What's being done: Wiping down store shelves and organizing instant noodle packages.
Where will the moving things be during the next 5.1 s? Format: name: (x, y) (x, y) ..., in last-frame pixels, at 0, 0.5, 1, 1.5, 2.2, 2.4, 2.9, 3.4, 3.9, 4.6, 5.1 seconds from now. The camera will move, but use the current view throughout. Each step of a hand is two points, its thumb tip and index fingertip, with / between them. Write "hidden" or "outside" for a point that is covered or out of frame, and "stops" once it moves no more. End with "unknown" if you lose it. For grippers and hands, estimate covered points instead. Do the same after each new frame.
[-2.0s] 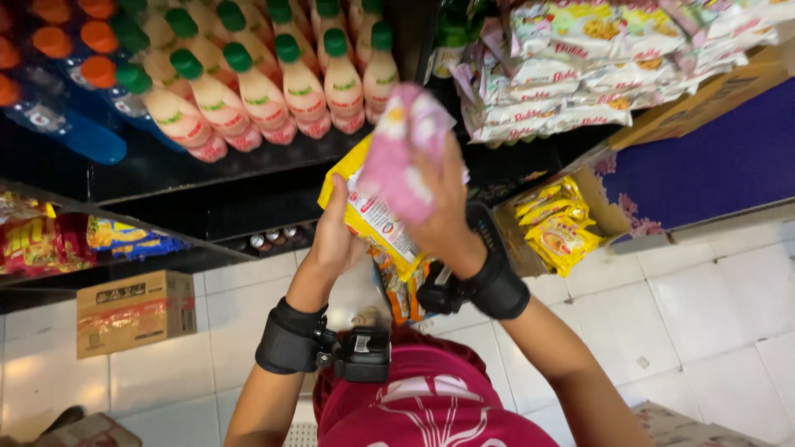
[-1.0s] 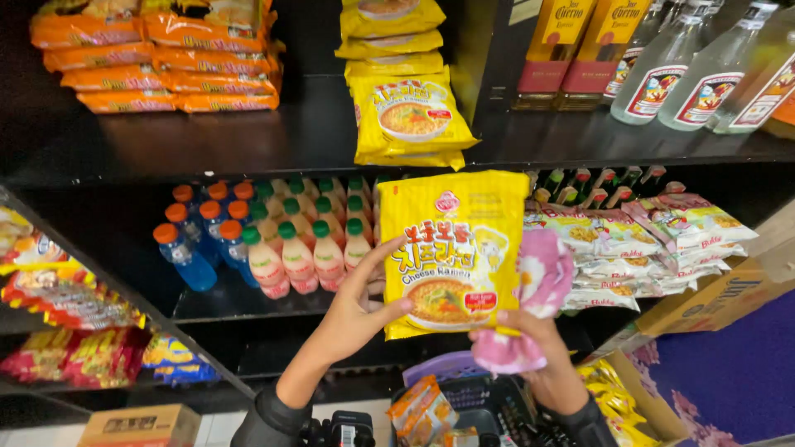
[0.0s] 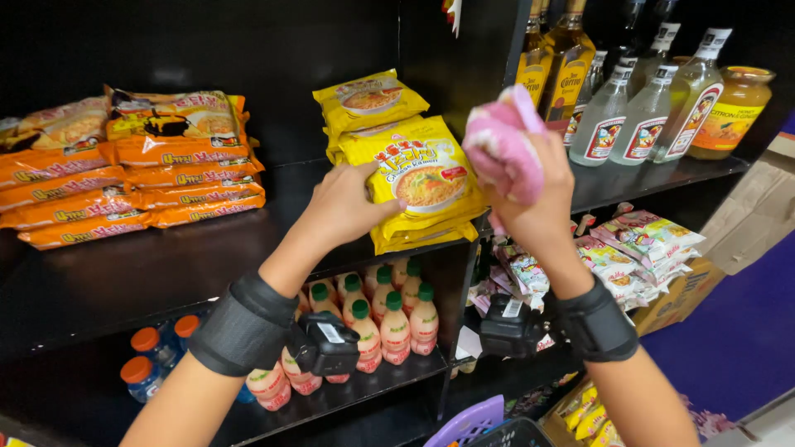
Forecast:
pink flowered cloth: (506, 151) (406, 132) (455, 146) (581, 269) (618, 437) outside outside outside outside (635, 429) (576, 435)
yellow cheese ramen packet: (410, 174) (404, 179) (398, 190) (420, 191) hidden hidden hidden hidden hidden hidden hidden
yellow cheese ramen packet: hidden hidden hidden hidden (638, 409) (638, 409) (638, 409) (627, 401) (628, 414) (670, 430) (606, 428)
left hand: (404, 208)/(377, 164) (405, 187)/(398, 152) (408, 194)/(393, 167) (553, 320)/(557, 301) (623, 437)/(605, 415) outside outside outside/(607, 425) outside/(591, 437) outside outside
right hand: (486, 175)/(492, 142) (422, 158)/(418, 133) (435, 183)/(448, 152) (602, 304)/(572, 302) outside/(687, 411) outside/(650, 429) outside outside outside outside/(632, 421) outside/(574, 431)

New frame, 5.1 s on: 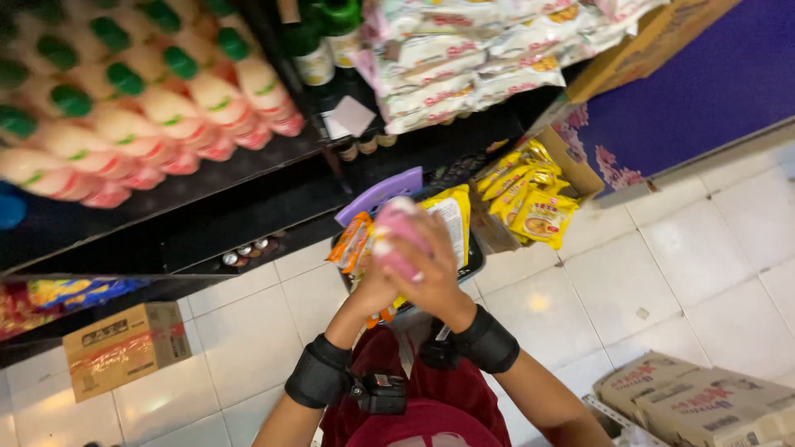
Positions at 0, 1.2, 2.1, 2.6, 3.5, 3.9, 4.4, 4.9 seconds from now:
pink flowered cloth: (400, 238) (309, 216) (279, 260) (380, 198) (328, 230) (256, 270) (253, 278) (266, 269)
yellow cheese ramen packet: (437, 233) (279, 288) (233, 202) (259, 238) (278, 274) (308, 253) (317, 257) (302, 233)
left hand: (413, 268)/(405, 236) (320, 274)/(300, 234) (212, 218)/(242, 185) (215, 226)/(243, 195) (278, 246)/(309, 219) (304, 252)/(312, 220) (313, 257)/(323, 227) (288, 237)/(313, 213)
right hand: (393, 261)/(395, 236) (304, 239)/(300, 211) (279, 277)/(266, 255) (392, 176)/(381, 154) (310, 256)/(312, 216) (258, 299)/(239, 267) (254, 309)/(234, 276) (263, 303)/(246, 270)

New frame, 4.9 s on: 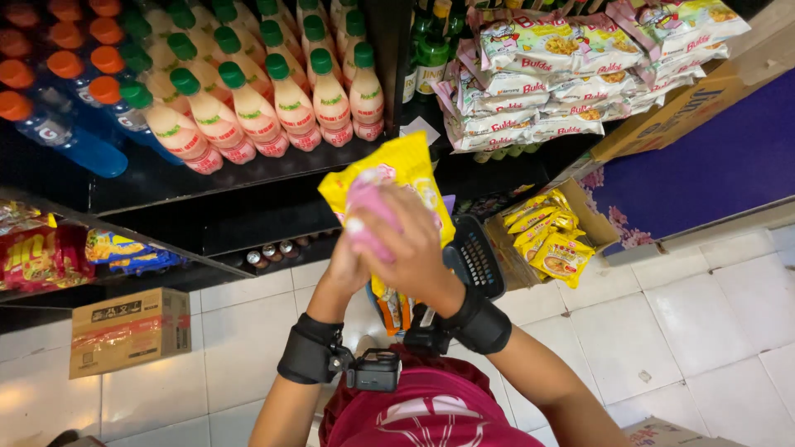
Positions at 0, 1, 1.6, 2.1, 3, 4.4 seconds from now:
pink flowered cloth: (370, 215) (463, 224) outside outside outside outside
yellow cheese ramen packet: (391, 199) (385, 185) outside outside outside outside
left hand: (360, 215)/(379, 201) (346, 190)/(335, 166) outside outside outside outside
right hand: (359, 245)/(359, 211) (441, 222)/(452, 164) outside outside outside outside

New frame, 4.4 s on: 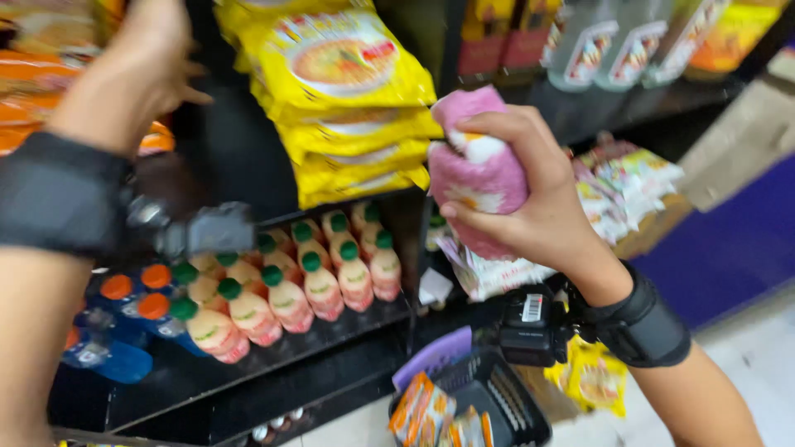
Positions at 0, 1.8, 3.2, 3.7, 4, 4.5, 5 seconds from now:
pink flowered cloth: (476, 168) (589, 216) (606, 394) (624, 408) (631, 410) (530, 340) (467, 359)
yellow cheese ramen packet: (598, 377) hidden (578, 363) (593, 368) (570, 381) (548, 347) (458, 383)
right hand: (450, 203)/(470, 123) (578, 230)/(616, 168) (605, 394)/(614, 380) (622, 412)/(628, 392) (630, 415)/(627, 385) (528, 360)/(538, 324) (464, 380)/(466, 349)

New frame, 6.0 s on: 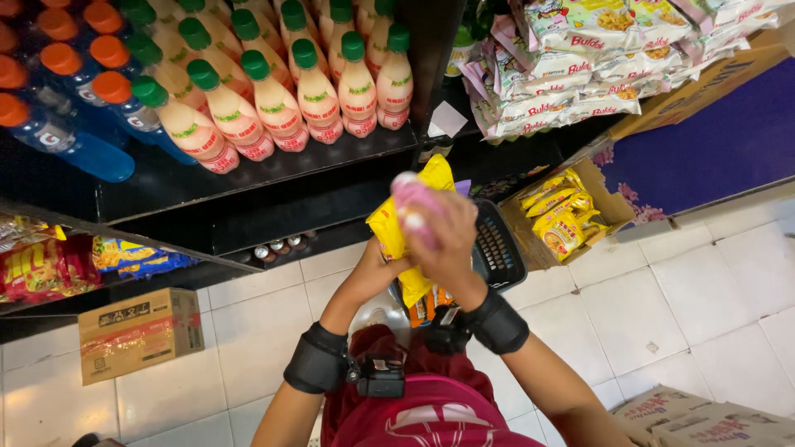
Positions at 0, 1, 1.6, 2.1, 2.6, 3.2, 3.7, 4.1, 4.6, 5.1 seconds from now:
pink flowered cloth: (415, 209) (427, 184) (427, 188) (447, 181) (437, 237) (389, 195) (475, 181) (459, 197) (347, 197) (357, 207)
yellow cheese ramen packet: (410, 230) (398, 236) (371, 199) (365, 200) (383, 210) (351, 214) (342, 230) (322, 234) (342, 231) (347, 230)
left hand: (416, 259)/(415, 227) (400, 253)/(400, 226) (332, 202)/(367, 187) (316, 205)/(352, 189) (360, 218)/(353, 202) (324, 220)/(343, 202) (307, 230)/(322, 213) (283, 233)/(304, 218) (341, 249)/(344, 214) (349, 260)/(347, 212)
right hand: (409, 228)/(412, 205) (415, 202)/(419, 180) (415, 208)/(420, 187) (439, 188)/(443, 168) (413, 248)/(417, 204) (375, 222)/(376, 193) (461, 175)/(481, 154) (457, 175)/(473, 167) (340, 215)/(351, 181) (348, 228)/(345, 195)

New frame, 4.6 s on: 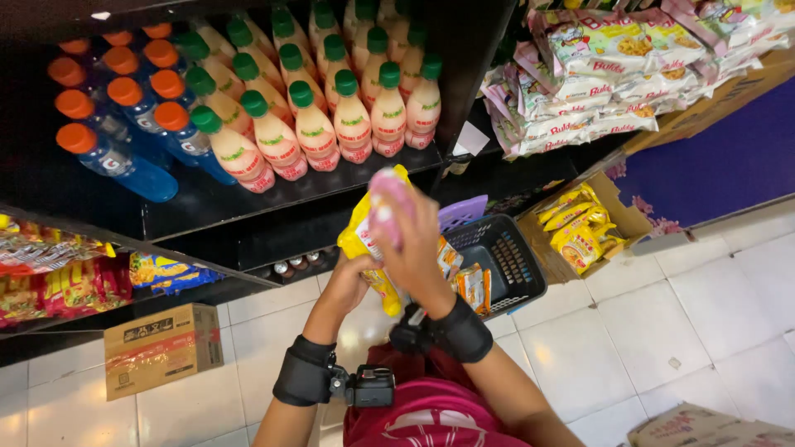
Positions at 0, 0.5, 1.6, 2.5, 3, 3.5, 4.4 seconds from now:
pink flowered cloth: (388, 206) (399, 216) (477, 239) outside outside outside outside
yellow cheese ramen packet: (373, 240) (379, 239) (432, 190) outside outside outside outside
left hand: (372, 257)/(373, 224) (381, 268)/(378, 221) (435, 275)/(387, 179) outside outside outside outside
right hand: (380, 224)/(392, 191) (389, 235)/(389, 204) (444, 274)/(457, 199) outside (293, 48)/outside outside outside

